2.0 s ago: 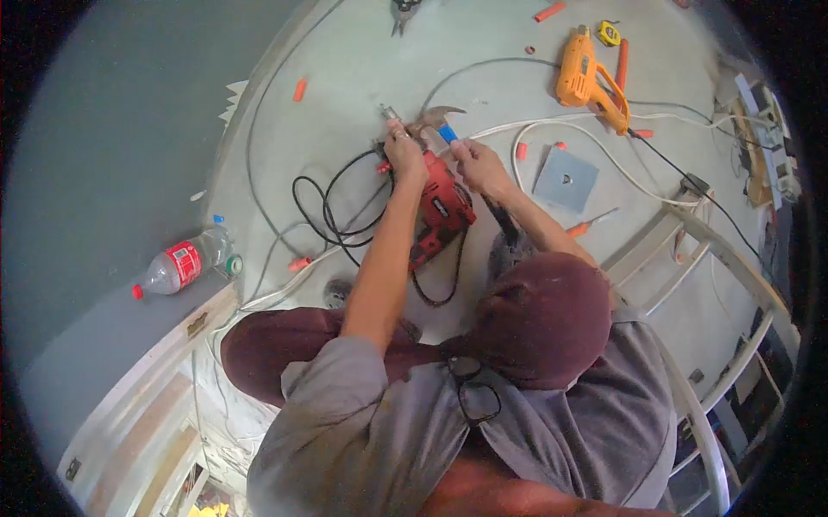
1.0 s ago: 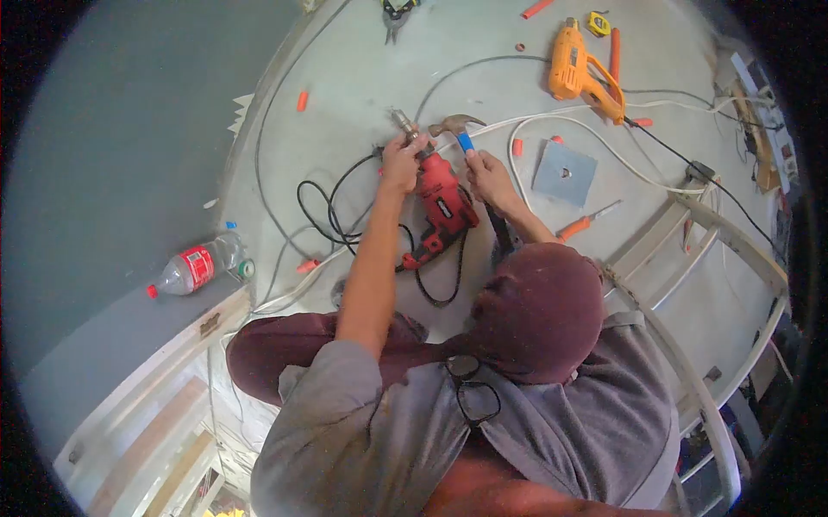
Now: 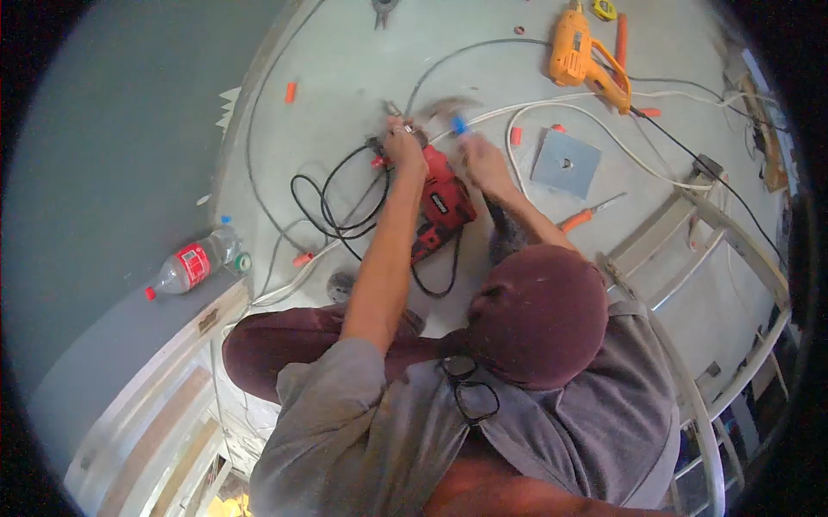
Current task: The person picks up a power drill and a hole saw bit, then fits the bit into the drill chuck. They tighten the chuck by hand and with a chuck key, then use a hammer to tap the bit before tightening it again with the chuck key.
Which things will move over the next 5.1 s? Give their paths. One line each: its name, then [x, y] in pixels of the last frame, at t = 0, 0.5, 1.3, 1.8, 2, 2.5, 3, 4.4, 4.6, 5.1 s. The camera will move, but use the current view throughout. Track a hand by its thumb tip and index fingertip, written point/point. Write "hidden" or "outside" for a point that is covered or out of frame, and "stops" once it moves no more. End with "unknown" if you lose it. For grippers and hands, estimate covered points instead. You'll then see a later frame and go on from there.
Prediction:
claw hammer with blue and black handle: [462, 131] [462, 126] [471, 150] [458, 141] [468, 128] [449, 143] [458, 146] [464, 148] [479, 133] [474, 128]
left hand: [389, 113]/[411, 117] [387, 119]/[410, 119] [418, 128]/[412, 123] [395, 118]/[416, 124] [396, 119]/[411, 129] [395, 118]/[411, 132] [397, 118]/[414, 127] [395, 118]/[415, 122] stops
right hand: [468, 130]/[467, 146] [458, 134]/[458, 148] [475, 152]/[473, 169] [461, 144]/[465, 159] [469, 132]/[469, 148] [460, 135]/[460, 148] [461, 144]/[463, 161] [468, 145]/[469, 160] [475, 138]/[470, 154] [465, 136]/[467, 151]

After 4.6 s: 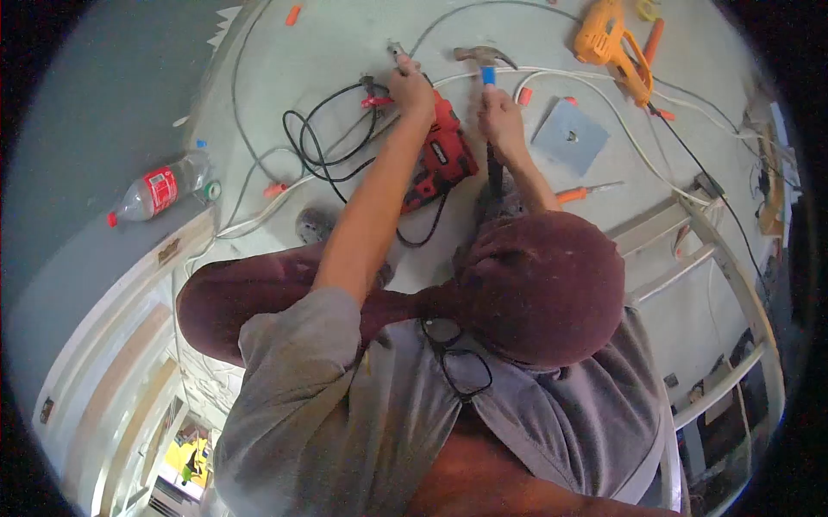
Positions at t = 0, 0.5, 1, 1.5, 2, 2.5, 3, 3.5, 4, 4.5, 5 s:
red power drill: [442, 145] [442, 146] [441, 142] [442, 144] [446, 144] [446, 146] [448, 149] [449, 147] [440, 126] stops
claw hammer with blue and black handle: [489, 83] [485, 76] [493, 91] [488, 90] [486, 90] [503, 77] [483, 77] [512, 92] [492, 90] [470, 72] [479, 57]
left hand: [402, 51]/[419, 64] [396, 54]/[414, 67] [427, 69]/[408, 68] [441, 76]/[426, 64] [430, 68]/[433, 63] [409, 55]/[429, 65] [407, 59]/[429, 70] [444, 69]/[435, 74] [426, 61]/[412, 48] [404, 36]/[426, 47] [389, 38]/[412, 49]
right hand: [484, 87]/[475, 103] [474, 81]/[473, 98] [494, 91]/[490, 109] [488, 90]/[481, 106] [489, 90]/[487, 108] [498, 79]/[493, 98] [480, 85]/[477, 101] [513, 94]/[504, 112] [494, 92]/[485, 111] [474, 74]/[471, 93] [475, 66]/[468, 84]

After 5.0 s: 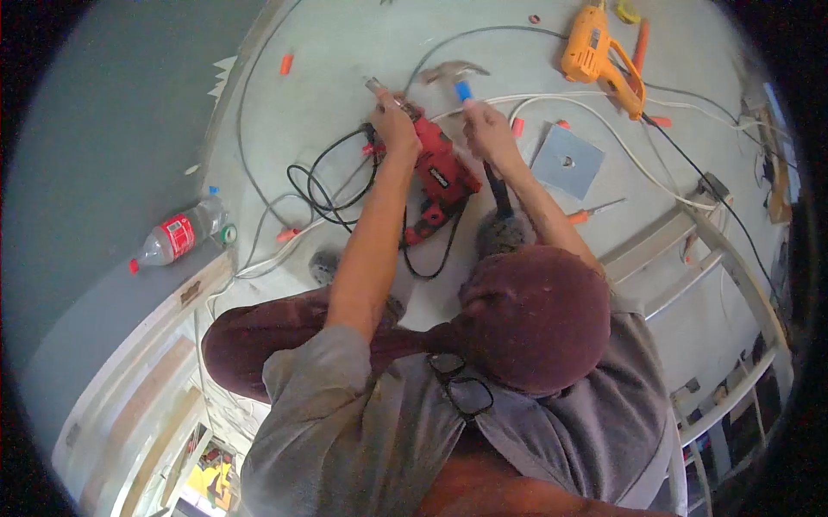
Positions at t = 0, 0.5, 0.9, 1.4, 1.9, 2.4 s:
red power drill: [439, 168] [442, 167] [437, 169] [348, 62] hidden hidden
claw hammer with blue and black handle: [466, 97] [454, 102] [458, 68] [443, 70] [415, 75] [415, 75]
left hand: [377, 85]/[402, 92] [375, 88]/[400, 93] [365, 87]/[396, 98] [209, 45]/[235, 34] unknown
right hand: [463, 106]/[459, 125] [458, 104]/[458, 123] [459, 83]/[470, 75] [389, 137]/[371, 110] unknown

